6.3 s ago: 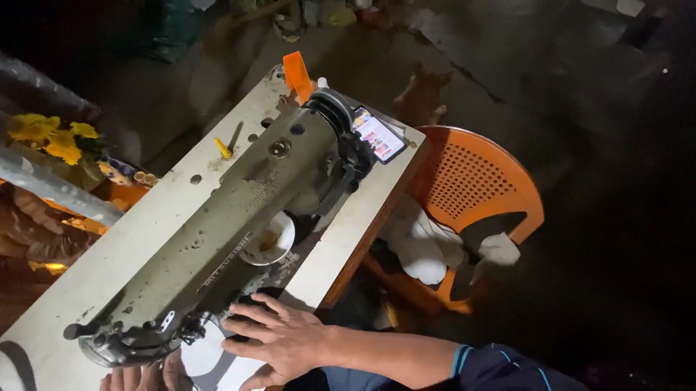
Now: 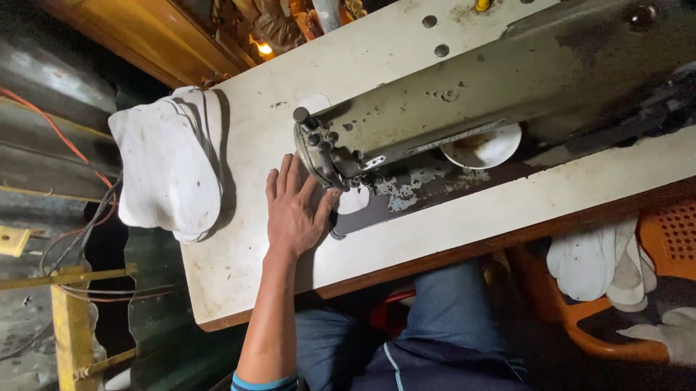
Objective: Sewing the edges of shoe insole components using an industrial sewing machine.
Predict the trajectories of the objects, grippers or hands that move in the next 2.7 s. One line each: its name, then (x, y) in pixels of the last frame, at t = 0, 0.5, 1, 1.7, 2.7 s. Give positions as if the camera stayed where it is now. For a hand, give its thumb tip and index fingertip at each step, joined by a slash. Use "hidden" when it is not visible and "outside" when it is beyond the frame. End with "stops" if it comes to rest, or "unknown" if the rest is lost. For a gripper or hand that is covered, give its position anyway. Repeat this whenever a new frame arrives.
left hand: (338, 192)/(326, 166) (336, 194)/(326, 168) (329, 197)/(323, 176) (334, 201)/(325, 199) (331, 204)/(327, 207)

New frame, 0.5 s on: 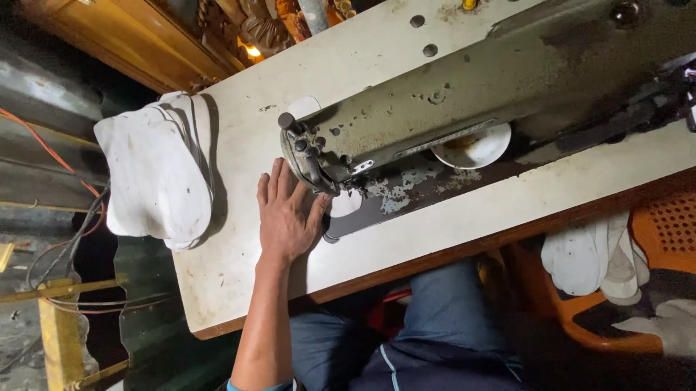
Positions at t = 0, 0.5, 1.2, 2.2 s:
left hand: (329, 196)/(317, 170) (321, 200)/(314, 178) (326, 203)/(317, 201) (324, 206)/(319, 209)

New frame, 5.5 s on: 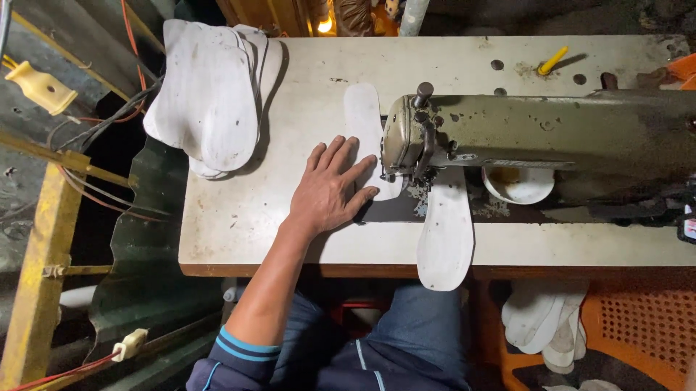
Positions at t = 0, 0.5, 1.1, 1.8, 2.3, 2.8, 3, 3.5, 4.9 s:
white shoe insole: (367, 139) (364, 139) (354, 150) (346, 190) (383, 205) (394, 220) (398, 219) (396, 216) (394, 200)
white shoe insole: (447, 225) (447, 225) (447, 225) (452, 230) (450, 232) (452, 234) (452, 235) (457, 242) (438, 306)
left hand: (377, 189)/(374, 158) (378, 189)/(373, 158) (366, 196)/(364, 171) (382, 229)/(374, 204) (396, 244)/(386, 216) (410, 295)/(404, 261) (414, 302)/(411, 264) (403, 288)/(399, 258) (390, 263)/(390, 235)

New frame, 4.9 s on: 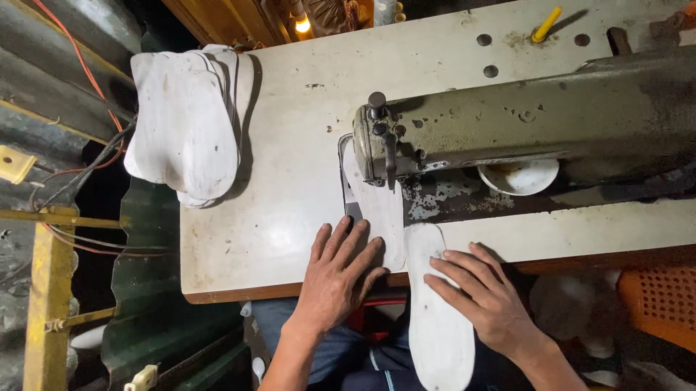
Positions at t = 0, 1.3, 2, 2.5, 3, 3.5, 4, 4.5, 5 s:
white shoe insole: (378, 202) (372, 192) (368, 182) (358, 162) (355, 153) (354, 145) (353, 139) (352, 132) (351, 128)
white shoe insole: (437, 308) (411, 322) (401, 311) (394, 296) (395, 293) (391, 280) (395, 271) (395, 266) (392, 259)
left hand: (383, 268)/(378, 240) (374, 241)/(369, 213) (372, 227)/(365, 206) (368, 218)/(363, 198) (372, 211)/(368, 202) (366, 206)/(364, 190) (359, 213)/(364, 198) (361, 218)/(374, 203) (354, 215)/(367, 197)
right hand: (445, 292)/(426, 275) (417, 294)/(405, 283) (411, 284)/(400, 273) (405, 265)/(394, 255) (407, 258)/(397, 257) (404, 241)/(388, 242) (402, 237)/(389, 237) (401, 233)/(389, 229) (402, 227)/(388, 217)

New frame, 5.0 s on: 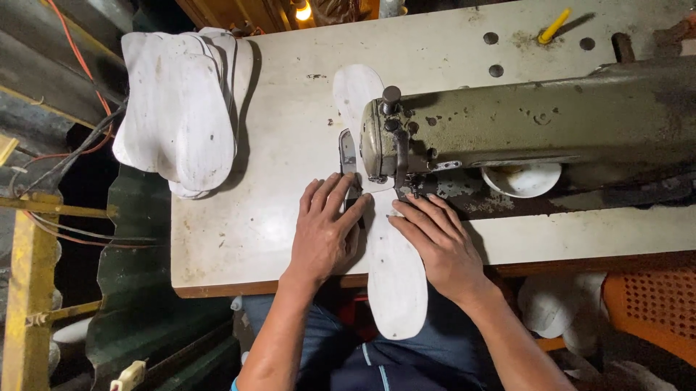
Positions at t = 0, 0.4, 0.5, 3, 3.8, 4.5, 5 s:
white shoe insole: (356, 126) (357, 122) (355, 117) hidden hidden (190, 134) (190, 134)
white shoe insole: (394, 263) (394, 259) (390, 254) hidden (379, 244) (390, 241) (389, 227)
right hand: (406, 232)/(391, 220) (409, 231)/(394, 215) (409, 233)/(392, 213) (418, 263)/(417, 229) (405, 245)/(399, 228) (415, 238)/(410, 227) (425, 244)/(419, 235)

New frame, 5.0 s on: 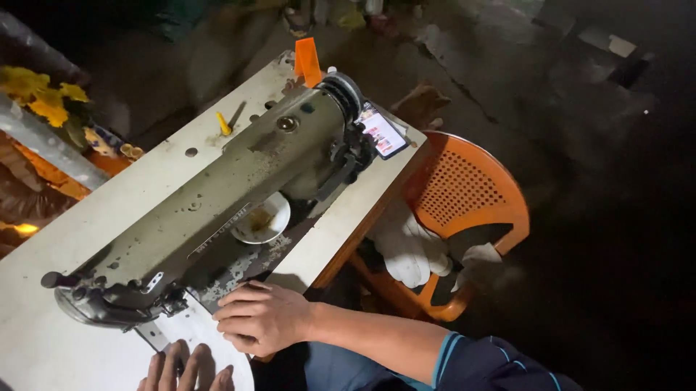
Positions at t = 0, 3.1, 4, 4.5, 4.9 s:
white shoe insole: (204, 343) (189, 356) (187, 352) (183, 349) (178, 346)
left hand: (223, 363)/(201, 350) outside/(195, 366) outside/(191, 366) outside/(186, 368) outside/(181, 368)

